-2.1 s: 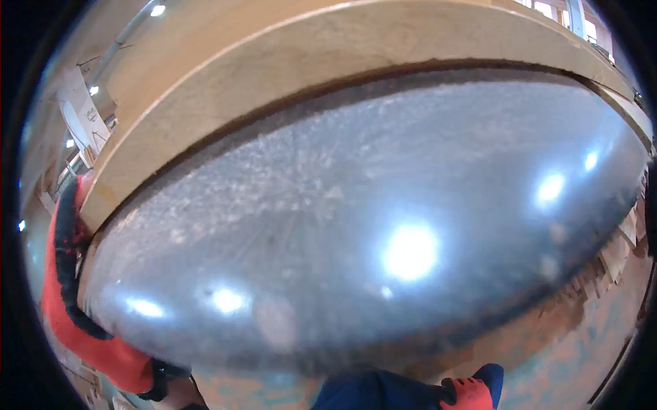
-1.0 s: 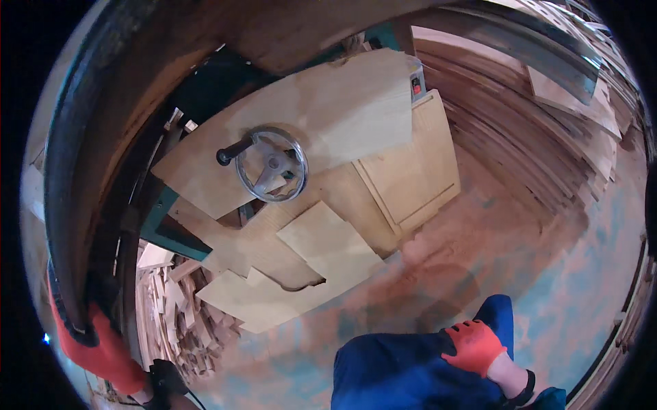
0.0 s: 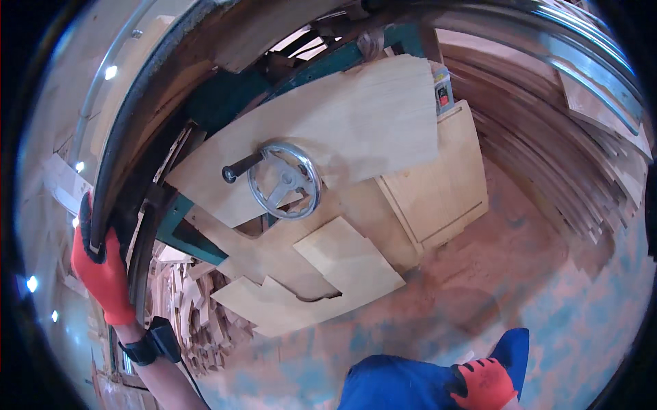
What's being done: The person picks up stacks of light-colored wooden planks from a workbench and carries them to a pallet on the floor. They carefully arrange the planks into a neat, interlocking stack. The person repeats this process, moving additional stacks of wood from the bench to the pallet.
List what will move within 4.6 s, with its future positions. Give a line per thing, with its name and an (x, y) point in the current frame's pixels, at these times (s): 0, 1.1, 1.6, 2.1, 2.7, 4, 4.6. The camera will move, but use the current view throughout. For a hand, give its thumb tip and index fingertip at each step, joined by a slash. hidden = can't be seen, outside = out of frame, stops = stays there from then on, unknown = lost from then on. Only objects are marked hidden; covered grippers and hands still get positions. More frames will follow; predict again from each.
left hand: (102, 233)/(86, 197) (127, 201)/(106, 167) (144, 217)/(112, 173) (148, 238)/(121, 186) (134, 260)/(125, 191) (106, 290)/(101, 237) (116, 277)/(108, 211)
right hand: (451, 395)/(460, 369) (454, 394)/(458, 370) (447, 407)/(458, 387) outside outside/(476, 389) (399, 126)/(416, 116) (400, 110)/(412, 109)

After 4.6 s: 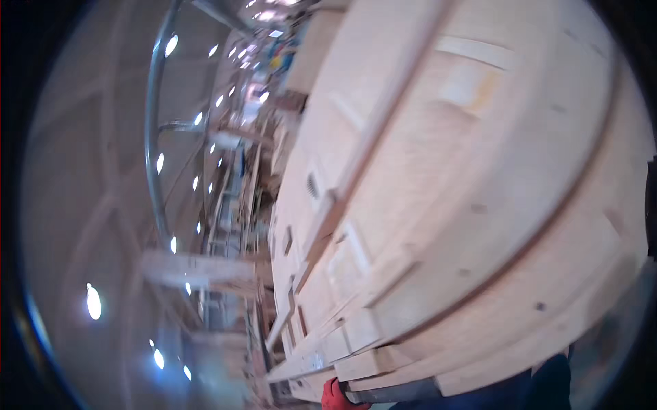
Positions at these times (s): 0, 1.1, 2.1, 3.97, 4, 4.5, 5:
left hand: (372, 399)/(347, 376) (390, 393)/(368, 373) (392, 378)/(366, 359) outside/(349, 409) outside outside outside
right hand: (502, 221)/(509, 205) (579, 284)/(576, 277) unknown

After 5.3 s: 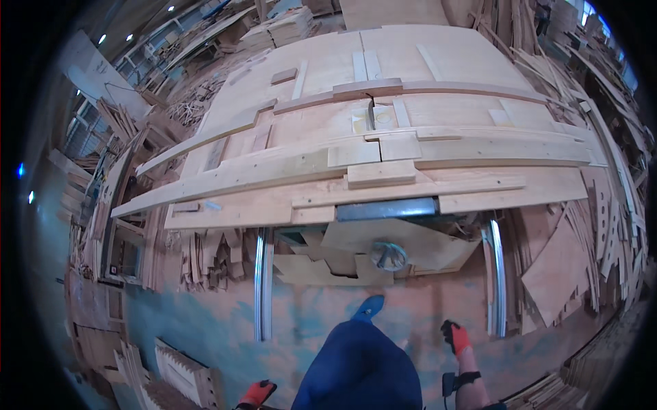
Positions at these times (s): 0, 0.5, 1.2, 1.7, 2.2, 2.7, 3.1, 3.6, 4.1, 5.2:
left hand: (274, 387)/(271, 385) outside outside outside outside (141, 364)/(143, 368) (110, 309)/(110, 309) (95, 271)/(100, 273) (91, 252)/(98, 252) (92, 246)/(96, 243)
right hand: (453, 322)/(445, 323) (459, 370)/(456, 374) (352, 368)/(356, 372) (279, 340)/(286, 336) (147, 299)/(152, 297) (155, 302)/(161, 304) (157, 290)/(162, 292) (113, 229)/(116, 228) (104, 195)/(108, 196) (105, 201)/(107, 205)

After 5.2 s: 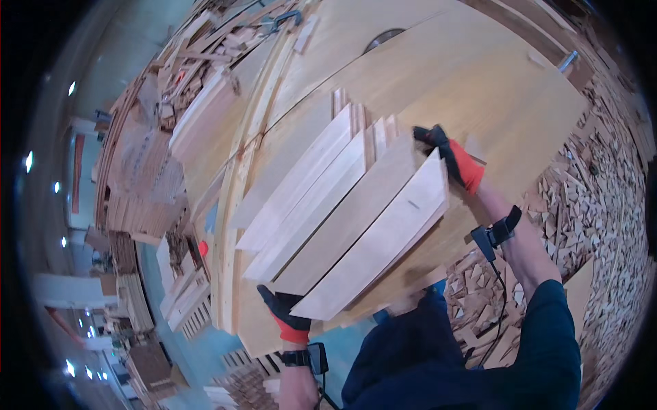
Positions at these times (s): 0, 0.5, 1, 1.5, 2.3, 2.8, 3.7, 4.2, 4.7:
bundle of mitered wooden planks: (366, 225) (371, 240) (367, 263) (367, 263) (401, 288) (393, 285) (390, 292) (410, 292) (432, 305)
left hand: (259, 288)/(280, 266) (275, 291)/(291, 268) (267, 313)/(297, 293) (283, 280)/(313, 275) (355, 310)/(368, 287) (367, 258)/(384, 246) (357, 281)/(383, 273) (370, 311)/(388, 299) (383, 326)/(387, 300)
right hand: (433, 129)/(414, 135) (441, 127)/(410, 145) (442, 140)/(411, 153) (417, 290)/(396, 280) (417, 317)/(405, 299) (408, 310)/(421, 275) (428, 294)/(413, 277) (446, 300)/(422, 295) (451, 343)/(434, 334)

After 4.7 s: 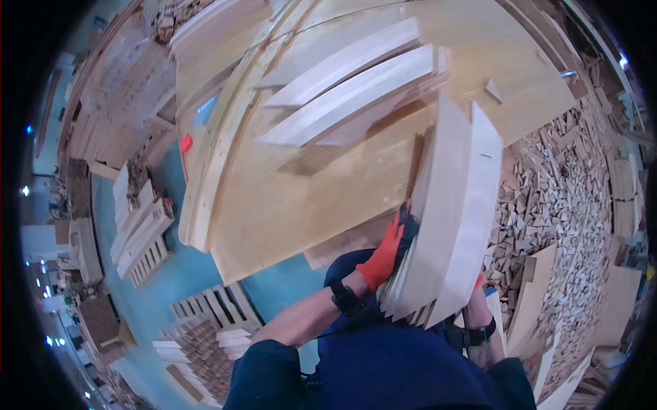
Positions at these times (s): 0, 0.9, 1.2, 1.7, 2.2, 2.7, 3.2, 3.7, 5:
bundle of mitered wooden planks: (454, 210) (251, 317) (219, 349) (204, 345) (210, 315) (222, 311) (236, 310) (229, 315) (227, 318)
left hand: (409, 226)/(406, 205) (274, 336)/(259, 320) (244, 361)/(237, 353) (223, 355)/(223, 351) (225, 326)/(227, 325) (234, 319)/(236, 319) (249, 316)/(249, 311) (233, 324)/(234, 327) (242, 338)/(244, 345)

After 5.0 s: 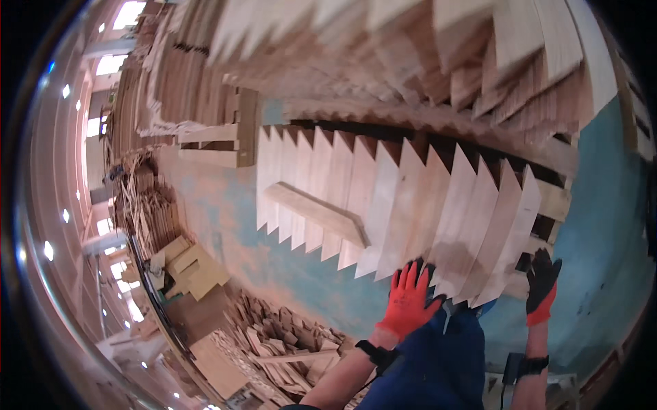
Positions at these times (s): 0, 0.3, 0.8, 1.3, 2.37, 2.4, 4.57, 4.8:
left hand: (439, 298)/(423, 266) (380, 364)/(373, 342) (321, 381)/(321, 364) (262, 353)/(264, 337) outside/(321, 389) outside/(321, 391) (270, 243)/(264, 221) (270, 244)/(264, 222)
right hand: (557, 264)/(542, 250) (566, 302)/(552, 287) outside/(470, 409) outside outside outside (337, 253)/(352, 233) (343, 241)/(354, 218)

